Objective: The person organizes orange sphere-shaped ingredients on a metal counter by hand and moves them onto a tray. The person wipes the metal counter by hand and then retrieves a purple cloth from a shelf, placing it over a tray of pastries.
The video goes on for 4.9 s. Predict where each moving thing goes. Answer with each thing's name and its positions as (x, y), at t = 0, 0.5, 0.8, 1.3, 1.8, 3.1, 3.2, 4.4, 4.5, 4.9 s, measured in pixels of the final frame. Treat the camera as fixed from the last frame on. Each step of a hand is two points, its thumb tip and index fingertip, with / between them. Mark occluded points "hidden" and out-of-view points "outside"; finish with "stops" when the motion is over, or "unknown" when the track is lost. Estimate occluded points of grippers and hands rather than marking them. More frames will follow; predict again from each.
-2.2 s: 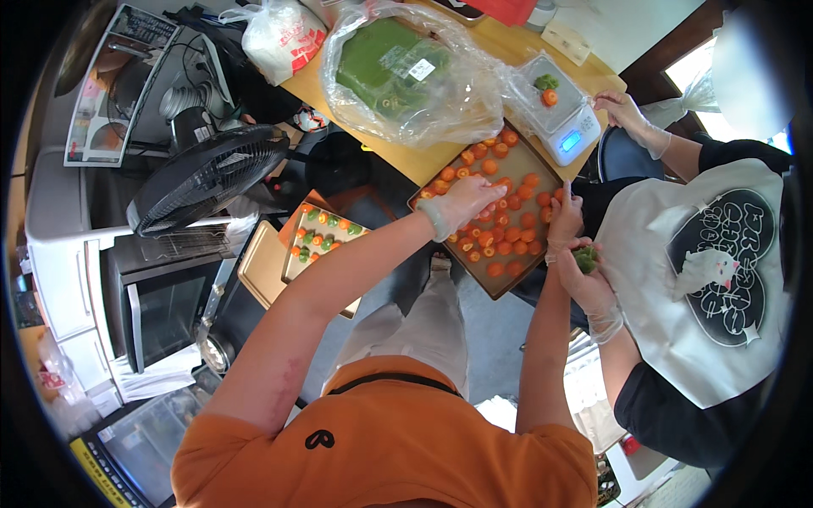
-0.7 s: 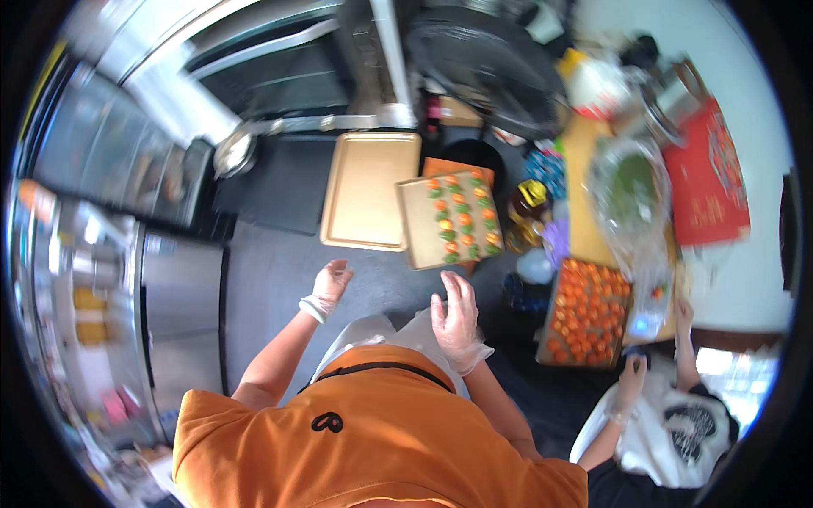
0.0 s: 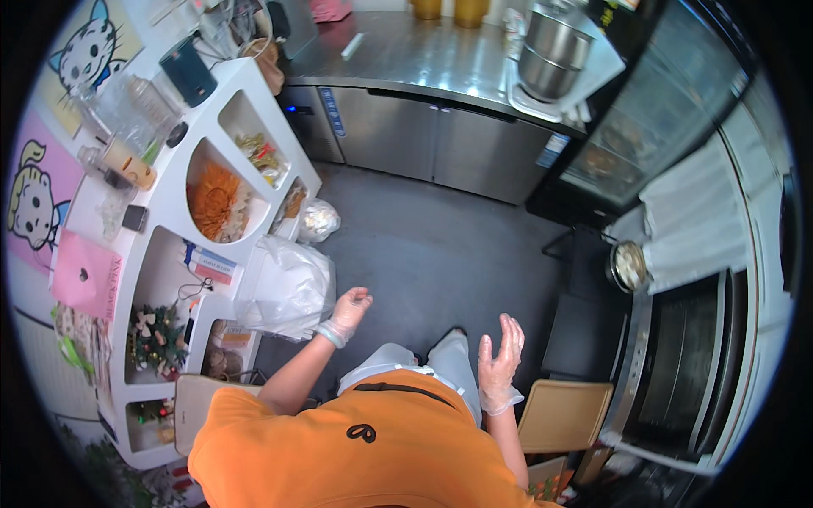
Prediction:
white paper tissue: hidden hidden hidden hidden (624, 20) (376, 47) (374, 47) (452, 67) (458, 69) (456, 86)
left hand: (372, 298)/(368, 291) (377, 182)/(378, 188) (328, 154)/(348, 160) (357, 80)/(370, 85) (384, 70)/(395, 74) (378, 51)/(385, 53) (373, 49)/(380, 52) (351, 34)/(360, 43) (355, 34)/(364, 43) (373, 34)/(381, 45)
right hand: (489, 338)/(505, 318) (492, 154)/(478, 152) (493, 61)/(458, 60) outside (618, 13)/(619, 20) (373, 45)/(382, 35) (367, 50)/(374, 39) unknown

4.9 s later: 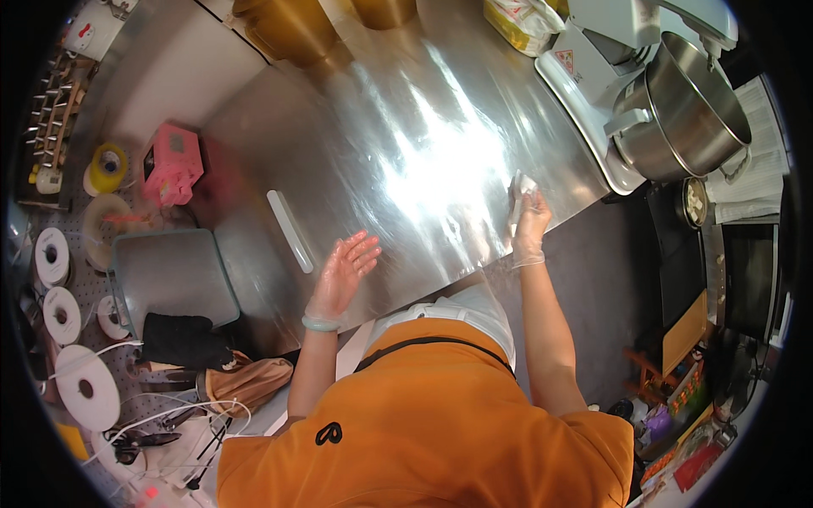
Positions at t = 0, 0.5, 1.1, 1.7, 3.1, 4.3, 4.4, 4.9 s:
white paper tissue: (521, 196) (529, 189) (427, 132) (480, 131) (378, 57) (412, 102) (420, 135) (448, 140)
left hand: (337, 240)/(365, 234) (335, 249)/(362, 242) (318, 278)/(343, 267) (320, 260)/(345, 249) (302, 275)/(324, 261) (313, 257)/(339, 245) (316, 259)/(340, 246) (332, 259)/(358, 247)
right hand: (522, 193)/(525, 181) (510, 206)/(529, 189) (408, 168)/(421, 136) (483, 162)/(475, 137) (393, 71)/(377, 64) (438, 118)/(411, 110) (452, 151)/(422, 145) (472, 159)/(448, 151)

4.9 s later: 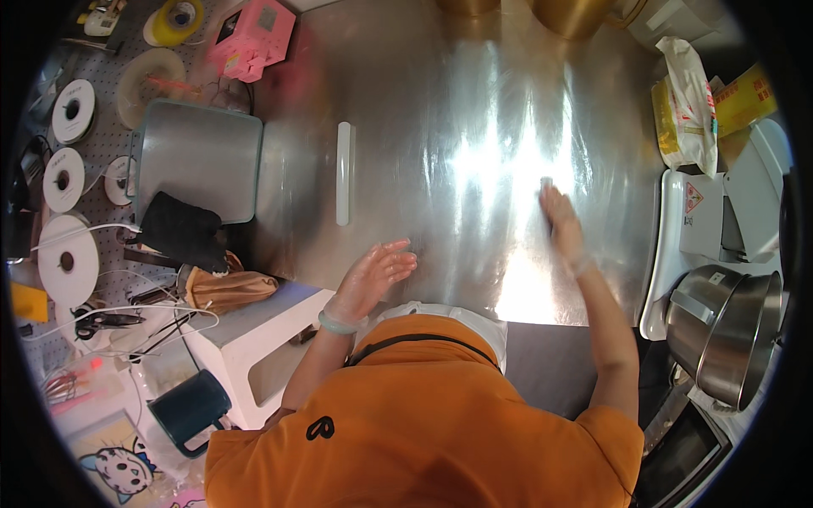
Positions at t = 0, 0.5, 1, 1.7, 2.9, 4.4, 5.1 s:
white paper tissue: (546, 183) (460, 159) (510, 209) (483, 78) (449, 80) (453, 53) (462, 85)
left hand: (375, 245)/(406, 244) (358, 246)/(389, 243) (372, 242)/(402, 244) (360, 229)/(388, 227) (354, 220)/(381, 220) (358, 226)/(384, 224) (364, 222)/(390, 223)
right hand: (555, 216)/(540, 194) (494, 181)/(459, 168) (519, 234)/(503, 212) (503, 103)/(477, 85) (459, 109)/(446, 87) (441, 94)/(448, 60) (443, 125)/(460, 88)

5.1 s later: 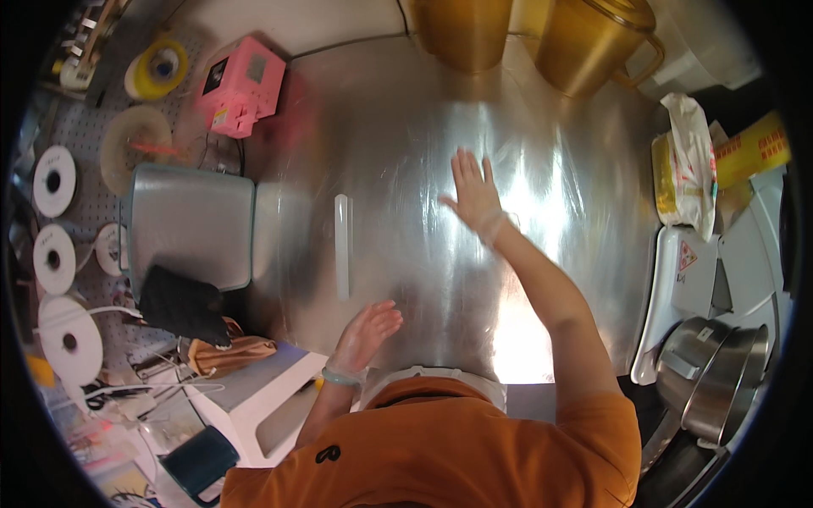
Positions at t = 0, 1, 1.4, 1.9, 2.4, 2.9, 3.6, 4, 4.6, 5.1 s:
white paper tissue: (460, 152) (579, 348) (497, 280) (526, 215) (567, 351) (482, 298) (565, 341) (521, 289) (561, 334) (535, 292)
left hand: (366, 305)/(391, 304) (398, 326)/(421, 333) (397, 321)/(421, 328) (367, 282)/(392, 289) (388, 313)/(414, 320) (387, 339)/(411, 345) (450, 409)/(470, 406) (428, 428)/(449, 421) (437, 432)/(458, 424) (436, 436)/(456, 427)
right hand: (440, 196)/(458, 156) (541, 334)/(575, 342) (453, 299)/(491, 279) (476, 229)/(517, 216) (525, 339)/(562, 346) (438, 316)/(476, 295) (518, 355)/(554, 339) (486, 324)/(512, 291) (519, 359)/(553, 335) (498, 324)/(528, 294)

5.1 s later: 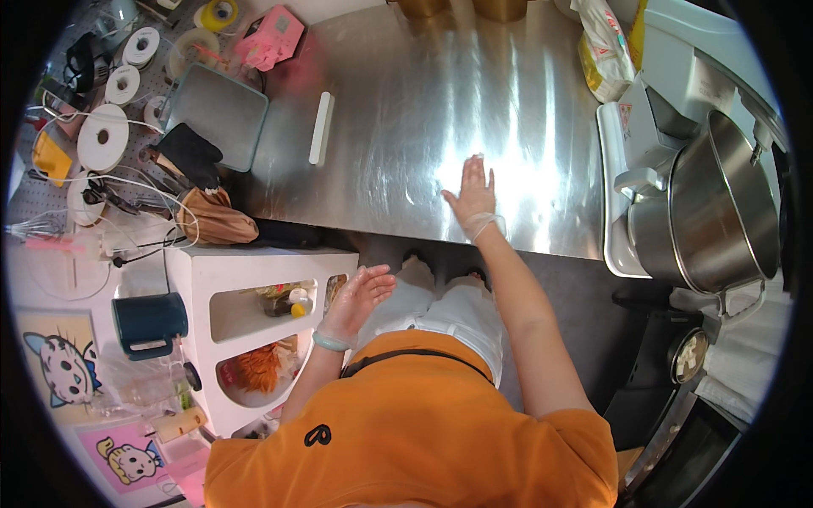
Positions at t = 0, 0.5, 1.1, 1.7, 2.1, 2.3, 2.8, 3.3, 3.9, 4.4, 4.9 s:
white paper tissue: (476, 157) (536, 193) (461, 185) (426, 180) (460, 137) (393, 154) (411, 235) (391, 149) (395, 237) (447, 132) (429, 237)
left hand: (360, 268)/(386, 270) (358, 290)/(383, 288) (307, 331)/(326, 325) (311, 290)/(333, 283) (316, 286)/(338, 280) (315, 295)/(336, 288) (319, 291)/(341, 282) (319, 291)/(341, 282) (316, 282)/(338, 273) (318, 271)/(339, 264) (310, 272)/(332, 265)
right hand: (444, 191)/(470, 160) (500, 212)/(530, 190) (439, 218)/(460, 186) (414, 225)/(423, 187) (454, 185)/(460, 146) (415, 199)/(399, 161) (449, 270)/(416, 239) (410, 195)/(394, 158) (432, 267)/(400, 241) (461, 183)/(446, 142) (462, 272)/(432, 243)

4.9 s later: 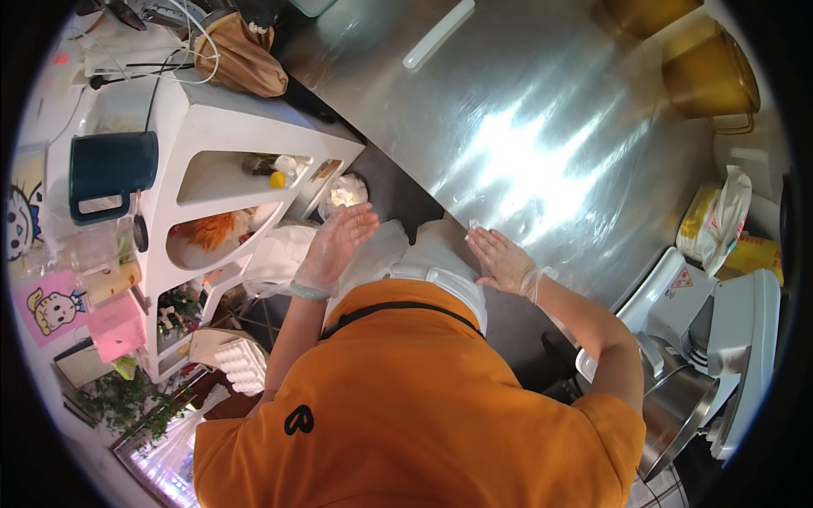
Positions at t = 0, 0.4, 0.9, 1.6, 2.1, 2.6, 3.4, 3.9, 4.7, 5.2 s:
white paper tissue: (473, 229) (529, 152) (444, 203) (558, 163) (608, 145) (571, 46) (459, 154) (311, 213) (233, 231) (283, 228)
left hand: (339, 206)/(366, 208) (337, 210)/(363, 210) (337, 214)/(363, 213) (348, 199)/(374, 200) (343, 202)/(368, 202) (312, 237)/(340, 226) (282, 224)/(322, 208) (262, 220)/(290, 206) (209, 255)/(228, 228) (274, 244)/(297, 228)
right hand: (478, 282)/(472, 238) (505, 208)/(522, 164) (461, 237)/(445, 214) (571, 173)/(569, 163) (603, 147)/(603, 141) (564, 57)/(567, 58) (465, 175)/(459, 153) (320, 209)/(314, 207) (215, 200)/(216, 221) (261, 209)/(264, 212)

